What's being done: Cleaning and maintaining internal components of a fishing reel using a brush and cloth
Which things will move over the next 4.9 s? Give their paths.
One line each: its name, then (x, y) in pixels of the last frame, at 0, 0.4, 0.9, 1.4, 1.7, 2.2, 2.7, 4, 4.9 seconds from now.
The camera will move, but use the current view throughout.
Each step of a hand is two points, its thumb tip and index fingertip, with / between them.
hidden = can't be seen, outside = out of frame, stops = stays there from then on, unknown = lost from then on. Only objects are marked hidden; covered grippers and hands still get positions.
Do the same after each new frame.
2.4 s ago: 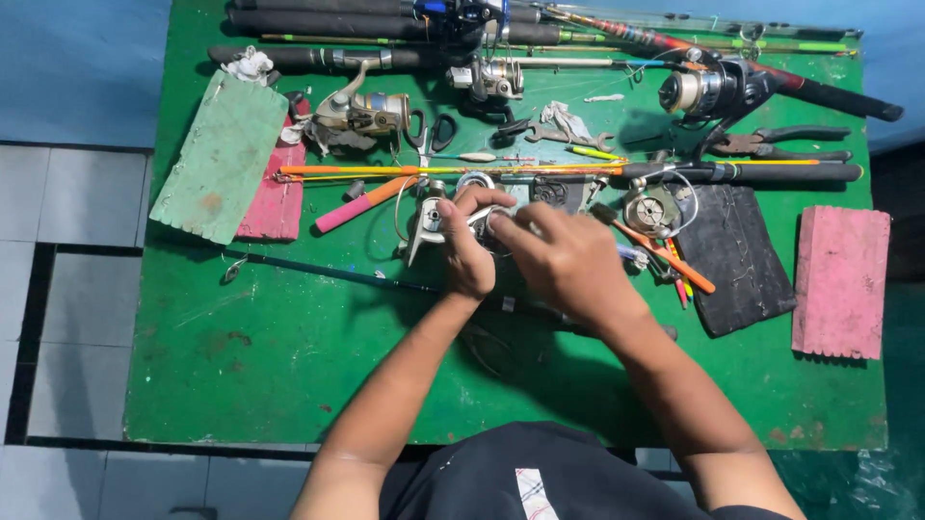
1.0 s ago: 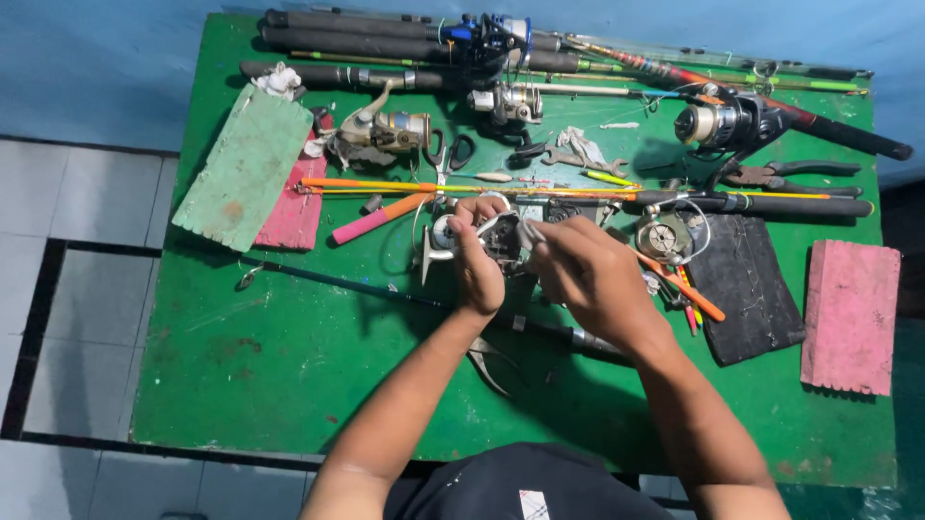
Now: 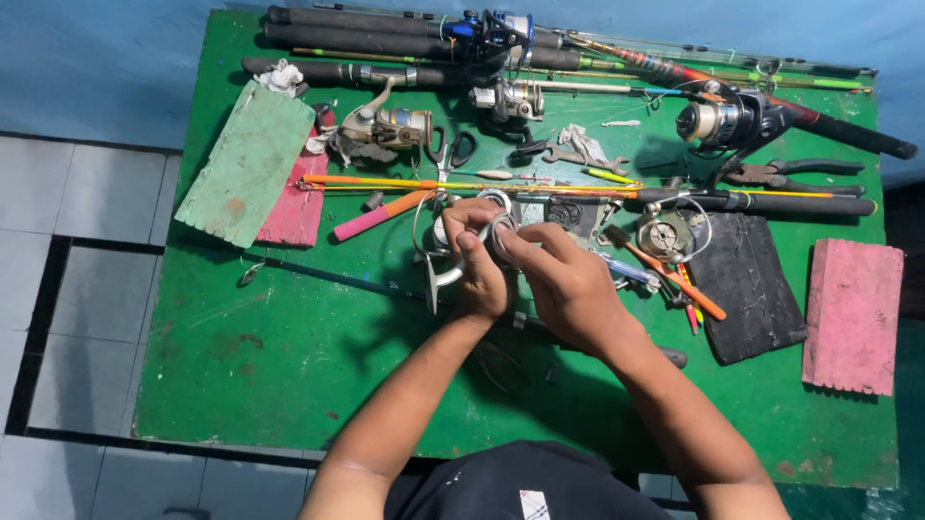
silver and black fishing reel body: (484, 248) (489, 236) (487, 230) (487, 230) (483, 235) (505, 260) (510, 253) (557, 186) (562, 184)
grey cleaning cloth: (502, 238) (545, 233) (583, 207) (547, 237) (527, 246) (540, 251) (554, 240) (631, 161) (668, 129)
left hand: (459, 234)/(486, 219) (437, 228)/(479, 218) (438, 209)/(481, 207) (439, 207)/(493, 205) (425, 213)/(485, 208) (461, 223)/(510, 244) (456, 222)/(528, 235) (515, 125)/(571, 167) (524, 107)/(584, 167)
right hand: (526, 249)/(494, 237) (554, 248)/(538, 227) (583, 240)/(595, 166) (549, 228)/(554, 203) (513, 249)/(517, 226) (533, 229)/(554, 259) (542, 222)/(566, 240) (630, 174)/(672, 120) (679, 100)/(642, 127)

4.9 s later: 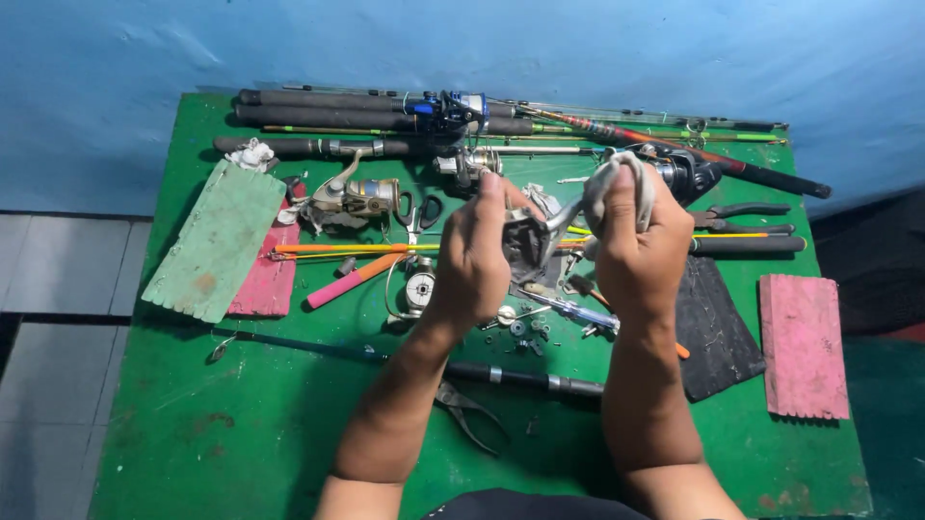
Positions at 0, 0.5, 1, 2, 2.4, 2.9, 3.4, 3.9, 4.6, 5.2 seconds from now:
silver and black fishing reel body: (529, 244) (550, 254) (545, 246) (566, 233) (565, 242) (566, 248) (573, 248) (566, 250) (581, 281) (564, 256)
grey cleaning cloth: (616, 191) (645, 214) (627, 204) (630, 204) (627, 215) (636, 219) (642, 222) (646, 222) (671, 199) (655, 241)
left hand: (490, 181)/(547, 228) (514, 200)/(550, 240) (520, 205)/(543, 212) (583, 239)/(585, 198) (585, 261)/(587, 201) (587, 268)/(596, 193) (592, 274)/(597, 197) (584, 282)/(586, 215) (610, 289)/(596, 260) (584, 306)/(591, 211)
right hand: (622, 168)/(595, 189) (651, 194)/(630, 218) (623, 203)/(624, 193) (604, 187)/(639, 148) (595, 205)/(649, 144) (594, 214)/(658, 158) (598, 200)/(665, 159) (634, 194)/(631, 186) (658, 178)/(626, 216) (639, 206)/(633, 191)

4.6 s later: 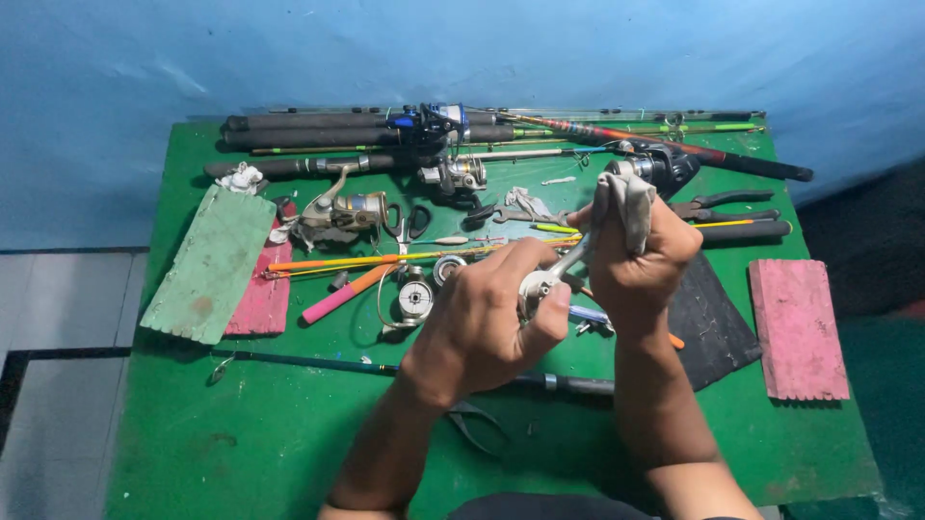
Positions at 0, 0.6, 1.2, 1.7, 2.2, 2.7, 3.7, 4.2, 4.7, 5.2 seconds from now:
silver and black fishing reel body: (543, 286) (527, 263) (508, 247) (525, 237) (538, 244) (528, 250) (530, 293) (531, 308) (535, 325) (531, 309)
grey cleaning cloth: (624, 202) (606, 241) (641, 273) (579, 285) (583, 272) (605, 266) (557, 260) (563, 266) stops
left hand: (568, 290)/(559, 266) (550, 310)/(549, 218) (514, 248)/(519, 226) (531, 251)/(556, 237) (537, 259)/(550, 244) (521, 238)/(530, 229) (550, 314)/(527, 292) (544, 314)/(533, 306) (568, 315)/(551, 306) (551, 313)/(543, 303)
right hand: (610, 183)/(586, 222) (588, 209)/(581, 196) (654, 286)/(588, 226) (544, 297)/(568, 250) (564, 279)/(573, 241) (597, 260)/(591, 191) (568, 284)/(548, 273) (580, 299)/(540, 299) (585, 308)/(549, 297) (570, 292)/(548, 288)

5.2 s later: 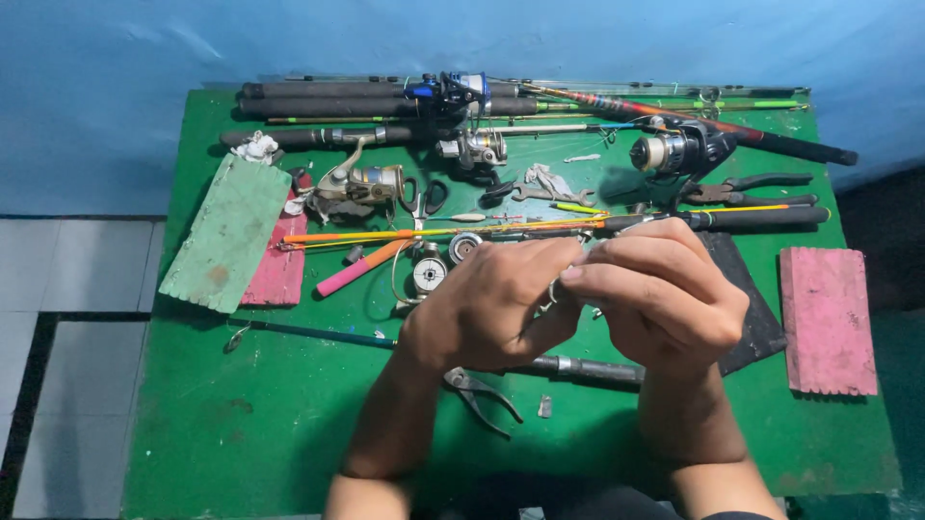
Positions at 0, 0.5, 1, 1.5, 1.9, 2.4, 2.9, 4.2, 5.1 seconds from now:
silver and black fishing reel body: (551, 295) (548, 290) (540, 266) (540, 260) (522, 245) (534, 264) (552, 299) (529, 259) (537, 243)
grey cleaning cloth: (593, 249) (594, 247) (639, 223) (612, 235) (619, 249) (633, 247) (596, 247) (595, 246) (593, 218)
left hand: (573, 300)/(564, 289) (555, 300)/(547, 285) (560, 272)/(530, 263) (555, 266)/(532, 252) (534, 261)/(544, 280) (516, 191)/(564, 150) (553, 221)/(600, 178) (539, 261)/(550, 243) (544, 261)/(550, 236)
right hand: (595, 281)/(571, 275) (606, 274)/(578, 261) (628, 218)/(638, 195) (633, 231)/(617, 211) (647, 236)/(625, 227) (609, 234)/(637, 227) (578, 228)/(588, 222) (583, 237)/(602, 251) (578, 222)/(601, 234)

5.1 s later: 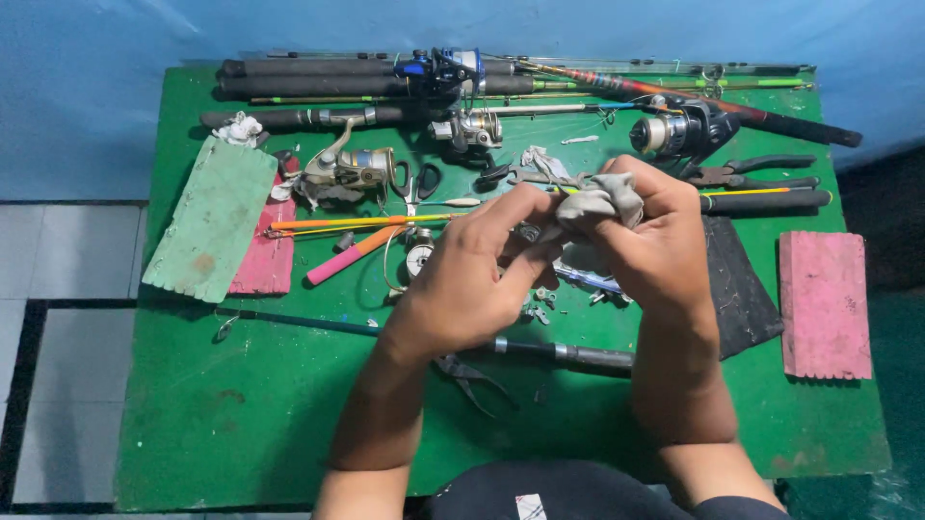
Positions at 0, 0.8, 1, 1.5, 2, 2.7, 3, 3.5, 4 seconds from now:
silver and black fishing reel body: (541, 231) (547, 209) (548, 202) (552, 216) (520, 240) (546, 267) (543, 282) (565, 284) (580, 288)
grey cleaning cloth: (598, 205) (616, 213) (606, 211) (605, 223) (665, 204) (596, 231) (587, 246) (644, 198) (635, 202)
left hand: (547, 250)/(555, 224) (531, 187)/(542, 193) (537, 198)/(553, 212) (538, 220)/(541, 226) (547, 206)/(550, 187) (555, 213)/(565, 192) (544, 193)/(571, 239) (546, 204)/(602, 242) (567, 257)/(587, 254)
right hand: (582, 209)/(607, 221) (591, 199)/(569, 176) (573, 209)/(580, 199) (579, 220)/(576, 201) (668, 192)/(642, 142) (562, 232)/(611, 117) (561, 266)/(594, 174) (627, 166)/(604, 190) (633, 166)/(617, 209)

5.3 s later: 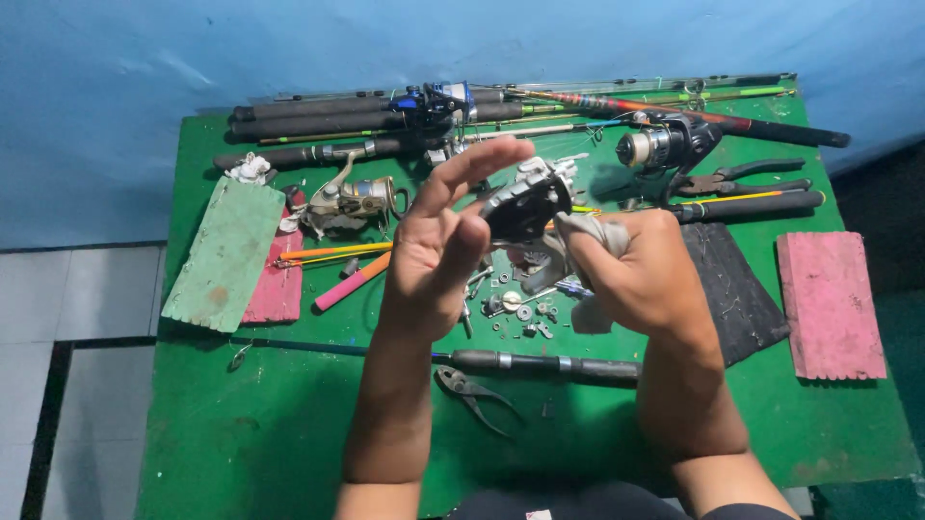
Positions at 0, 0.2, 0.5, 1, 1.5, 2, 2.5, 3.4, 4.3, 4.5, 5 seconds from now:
silver and black fishing reel body: (523, 209) (503, 213) (489, 219) (482, 219) (507, 244) (517, 266) (507, 255) (492, 248) (509, 240) (524, 254) (486, 242)
grey cleaning cloth: (593, 243) (595, 276) (601, 284) (614, 281) (585, 261) (590, 260) (578, 250) (566, 249) (605, 260) (597, 249) (590, 255)
left hand: (475, 228)/(504, 147) (442, 196)/(518, 148) (426, 192)/(517, 160) (457, 174)/(516, 187) (471, 195)/(529, 210) (461, 239)/(523, 243) (454, 229)/(516, 235) (442, 219)/(504, 230) (461, 199)/(521, 213) (469, 230)/(524, 229) (423, 221)/(497, 211)
right hand: (564, 225)/(605, 279) (559, 272)/(606, 310) (562, 283)/(599, 319) (596, 268)/(574, 282) (562, 258)/(552, 207) (564, 238)/(552, 235) (547, 229)/(542, 229) (529, 230)/(524, 222) (556, 245)/(569, 221) (555, 226)/(551, 217) (574, 235)/(542, 189)

